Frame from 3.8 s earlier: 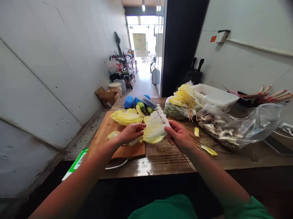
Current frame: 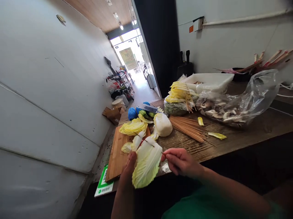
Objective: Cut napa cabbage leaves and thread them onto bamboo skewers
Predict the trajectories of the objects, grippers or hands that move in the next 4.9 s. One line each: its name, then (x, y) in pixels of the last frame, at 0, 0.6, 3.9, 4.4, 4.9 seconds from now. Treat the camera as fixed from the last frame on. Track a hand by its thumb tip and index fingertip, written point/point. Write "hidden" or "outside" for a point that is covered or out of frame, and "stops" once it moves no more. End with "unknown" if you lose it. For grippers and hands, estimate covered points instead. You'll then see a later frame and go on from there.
bamboo skewer threaded with cabbage leaves: (146, 161) (174, 155) stops
steel cleaver: (150, 108) (150, 108) (149, 108) (155, 104) (155, 102)
small napa cabbage leaf: (127, 147) (127, 147) (127, 154) (131, 153) (133, 153)
left hand: (136, 151)/(141, 145) (158, 162)/(157, 154) (136, 165)/(133, 154) (130, 157)/(130, 149) (133, 155)/(132, 150)
right hand: (166, 156)/(160, 163) (186, 141)/(189, 145) (153, 113)/(154, 113) (155, 108)/(156, 106) (157, 108)/(158, 106)

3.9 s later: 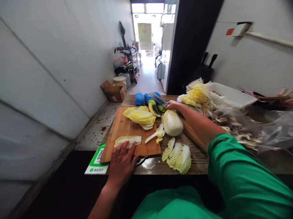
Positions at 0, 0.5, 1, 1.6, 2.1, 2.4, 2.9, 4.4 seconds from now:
steel cleaver: (158, 100) (163, 98) (165, 96) (161, 79) (165, 98) (164, 97) (157, 98) (124, 144)
small napa cabbage leaf: (128, 141) (131, 141) (133, 140) (134, 151) (132, 149) (131, 148) (127, 146) (127, 151)
left hand: (136, 156)/(135, 143) (132, 146)/(132, 137) (135, 144)/(133, 138) (139, 147)/(140, 140) (131, 151)/(130, 141) (132, 151)/(131, 139) (136, 162)/(134, 147) (135, 164)/(132, 151)
right hand: (164, 107)/(165, 107) (167, 103)/(168, 101) (169, 103)/(170, 101) (171, 91)/(170, 95) (172, 105)/(173, 104) (168, 103)/(170, 103) (169, 107)/(169, 111) (146, 144)/(148, 145)

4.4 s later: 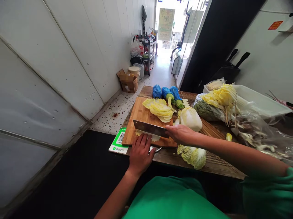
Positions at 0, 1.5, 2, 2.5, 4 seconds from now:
steel cleaver: (151, 129) (186, 97) (196, 97) stops
small napa cabbage leaf: (147, 136) (151, 121) (147, 122) (157, 124) (187, 130)
left hand: (154, 148)/(152, 137) (149, 119)/(151, 118) (147, 128)/(147, 128) (159, 130)/(158, 129) (193, 131)/(190, 123)
right hand: (167, 133)/(168, 134) (186, 103)/(187, 102) (195, 105)/(195, 103) (210, 150)/(207, 149) (219, 160)/(212, 166)

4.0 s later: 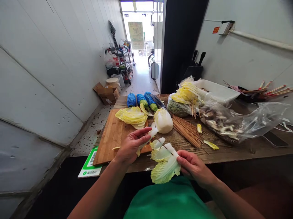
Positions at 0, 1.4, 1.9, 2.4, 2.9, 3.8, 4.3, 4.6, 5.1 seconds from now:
bamboo skewer threaded with cabbage leaves: (165, 162) (172, 172) (173, 173) (174, 173) (174, 175) (174, 176) (172, 177) (168, 171) (171, 173)
small napa cabbage leaf: (147, 137) (152, 151) (149, 153) (149, 154) (150, 155) (151, 157) (153, 158) (152, 154) (155, 158)
left hand: (151, 137)/(151, 129) (153, 146)/(155, 141) (153, 147)/(154, 145) (153, 147)/(154, 146) (155, 150)/(155, 150) (156, 153)/(156, 152) (156, 153)/(157, 152) (157, 150)/(158, 150) (161, 158)/(163, 158)
right hand: (177, 158)/(175, 164) (182, 166)/(182, 173) (183, 165)/(183, 173) (183, 165)/(183, 173) (185, 167)/(185, 176) (185, 169)/(185, 179) (183, 167)/(183, 175) (178, 160)/(180, 167) (179, 165)/(181, 173)

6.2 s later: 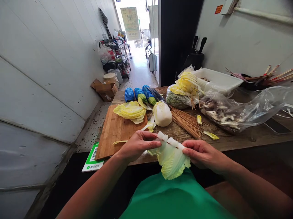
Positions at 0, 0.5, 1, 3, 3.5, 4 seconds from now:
bamboo skewer threaded with cabbage leaves: (171, 156) (158, 147) (158, 130) (185, 82) stops
small napa cabbage leaf: (157, 143) (146, 142) (147, 125) hidden hidden hidden
narrow cabbage leaf half: (120, 142) (120, 142) (120, 142) (120, 142) (117, 149) (120, 133)
left hand: (161, 147)/(164, 140) (156, 133)/(158, 135) (153, 135)/(157, 131) unknown
right hand: (182, 151)/(183, 159) (177, 141)/(179, 144) (180, 126)/(179, 130) (198, 85)/(200, 83) (185, 127)/(187, 129) (188, 124)/(187, 124)

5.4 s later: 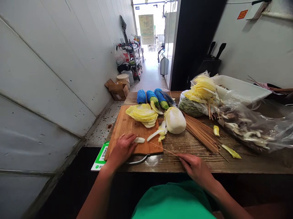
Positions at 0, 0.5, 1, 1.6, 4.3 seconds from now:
narrow cabbage leaf half: (137, 140) (147, 132) (141, 126) (138, 137) (132, 129)
thin white cabbage stem strip: (154, 134) (154, 134) (152, 122) (165, 127) (162, 130)
single bamboo skewer: (165, 150) (201, 136) hidden hidden hidden
left hand: (137, 144)/(139, 137) (147, 136)/(148, 130) (145, 130)/(143, 123) (144, 130)/(147, 134) (127, 130)/(128, 129)
right hand: (182, 159)/(175, 156) (210, 142)/(207, 138) (207, 131)/(208, 131) (171, 136)/(169, 131) unknown

